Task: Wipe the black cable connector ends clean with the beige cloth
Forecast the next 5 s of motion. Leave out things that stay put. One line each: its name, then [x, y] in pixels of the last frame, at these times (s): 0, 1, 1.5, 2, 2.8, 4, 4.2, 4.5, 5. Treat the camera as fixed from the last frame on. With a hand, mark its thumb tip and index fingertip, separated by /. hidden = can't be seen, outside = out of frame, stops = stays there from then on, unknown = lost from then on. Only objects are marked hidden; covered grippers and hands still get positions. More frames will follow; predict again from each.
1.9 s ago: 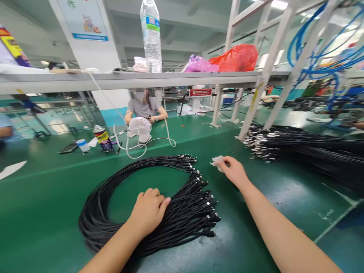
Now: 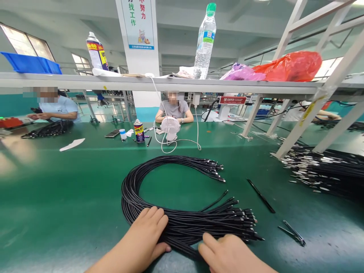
large bundle of black cables: [136, 205] [137, 193] [136, 193] [137, 181] [136, 184] [136, 196] stops
small bunch of black cables: hidden hidden hidden hidden hidden [184, 251] [185, 243] [182, 248] [177, 262]
left hand: [167, 249]/[167, 232] [163, 225]/[163, 210] [160, 222]/[166, 208] [151, 198]/[150, 204] [153, 206]/[155, 205] unknown
right hand: [211, 255]/[206, 254] [210, 220]/[205, 210] [209, 225]/[206, 211] [203, 217]/[207, 212] [220, 239]/[218, 231] outside [224, 261]/[215, 253] [216, 267]/[211, 264] [195, 265]/[190, 252]

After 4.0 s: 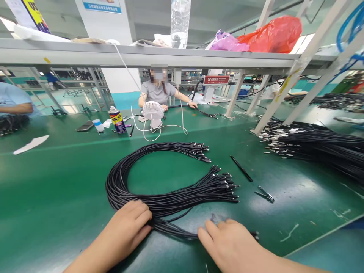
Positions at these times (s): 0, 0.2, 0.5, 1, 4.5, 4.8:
small bunch of black cables: [176, 231] [176, 224] [175, 229] [171, 241] [190, 167] [190, 167]
right hand: [205, 250]/[206, 247] [212, 230]/[204, 225] [205, 236]/[200, 236] [187, 239]/[182, 231] [210, 150]/[208, 153] [217, 145]/[210, 151]

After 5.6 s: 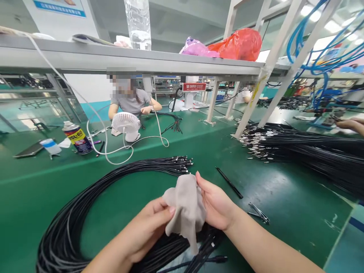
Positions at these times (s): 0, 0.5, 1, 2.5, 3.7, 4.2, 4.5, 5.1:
beige cloth: [185, 209] [169, 204] [176, 194] [170, 206] [180, 225] [171, 231] [171, 222] [172, 232]
left hand: [178, 203]/[189, 204] [160, 183]/[160, 185] [149, 213]/[156, 208] [162, 202]/[172, 200] [177, 216]/[170, 218] [173, 221]/[166, 231] [168, 220]/[164, 225] [175, 209]/[175, 214]
right hand: [193, 173]/[179, 185] [187, 214]/[180, 198] [203, 198]/[202, 203] [181, 211]/[172, 196] [187, 221]/[192, 217] [175, 242]/[178, 228] [176, 228]/[181, 224] [171, 229]/[182, 224]

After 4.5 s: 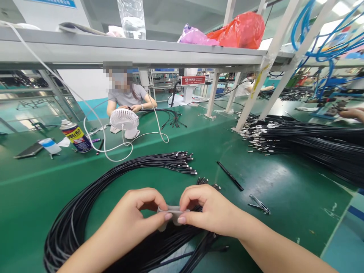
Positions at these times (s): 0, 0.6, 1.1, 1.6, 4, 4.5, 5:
beige cloth: [172, 215] [174, 226] [178, 197] [179, 198] [85, 176] [56, 150] [56, 149]
yellow and purple spray can: [76, 137] [76, 137] [76, 137] [76, 137] [35, 164] [22, 168] [17, 168]
left hand: [169, 214]/[166, 219] [175, 204]/[176, 208] [183, 204]/[180, 203] [166, 194]/[170, 189] [70, 158]/[41, 141] [70, 167]/[47, 151] [70, 163]/[54, 151]
right hand: [177, 221]/[182, 218] [172, 223]/[183, 217] [180, 189]/[186, 193] [188, 193]/[185, 197] [87, 169]/[90, 173] [53, 150]/[46, 149] [52, 151]/[44, 150]

